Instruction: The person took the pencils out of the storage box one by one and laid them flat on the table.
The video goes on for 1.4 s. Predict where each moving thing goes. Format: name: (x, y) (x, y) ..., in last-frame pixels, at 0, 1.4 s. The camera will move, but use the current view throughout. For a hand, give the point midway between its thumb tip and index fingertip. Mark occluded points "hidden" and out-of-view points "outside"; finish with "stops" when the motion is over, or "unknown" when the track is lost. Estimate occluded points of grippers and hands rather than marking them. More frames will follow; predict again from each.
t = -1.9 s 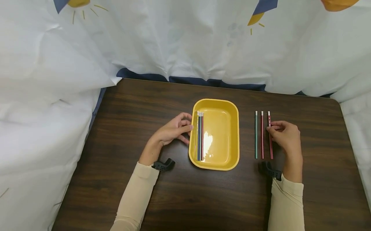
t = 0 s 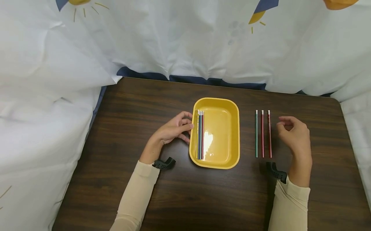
right hand: (276, 121) (239, 110)

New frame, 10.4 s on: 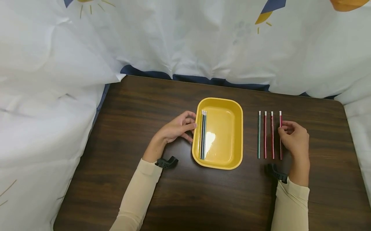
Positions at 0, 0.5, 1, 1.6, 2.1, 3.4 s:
right hand: (279, 126) (277, 126) (276, 126) (280, 125) (281, 123) (272, 119)

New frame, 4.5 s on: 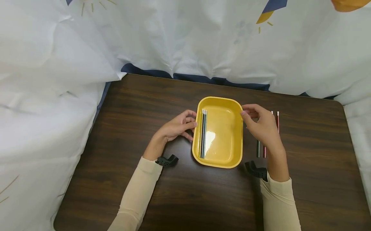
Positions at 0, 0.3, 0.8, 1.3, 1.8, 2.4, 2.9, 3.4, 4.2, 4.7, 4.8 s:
teal green pencil: (205, 134) (205, 134) (205, 134) (205, 134) (205, 134) (207, 133) (211, 131) (216, 130) (222, 125) (228, 121) (230, 120)
right hand: (238, 110) (227, 109) (212, 110) (205, 112) (202, 121) (203, 125) (205, 124) (207, 125) (215, 117) (223, 111) (226, 110)

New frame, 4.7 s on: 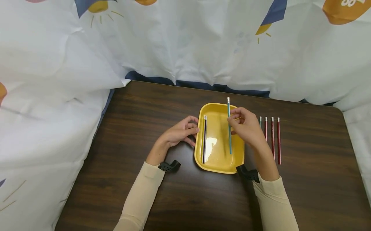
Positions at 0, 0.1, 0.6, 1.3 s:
teal green pencil: (230, 126) (231, 125) (247, 127) (274, 131)
right hand: (224, 116) (227, 115) (244, 117) (271, 122)

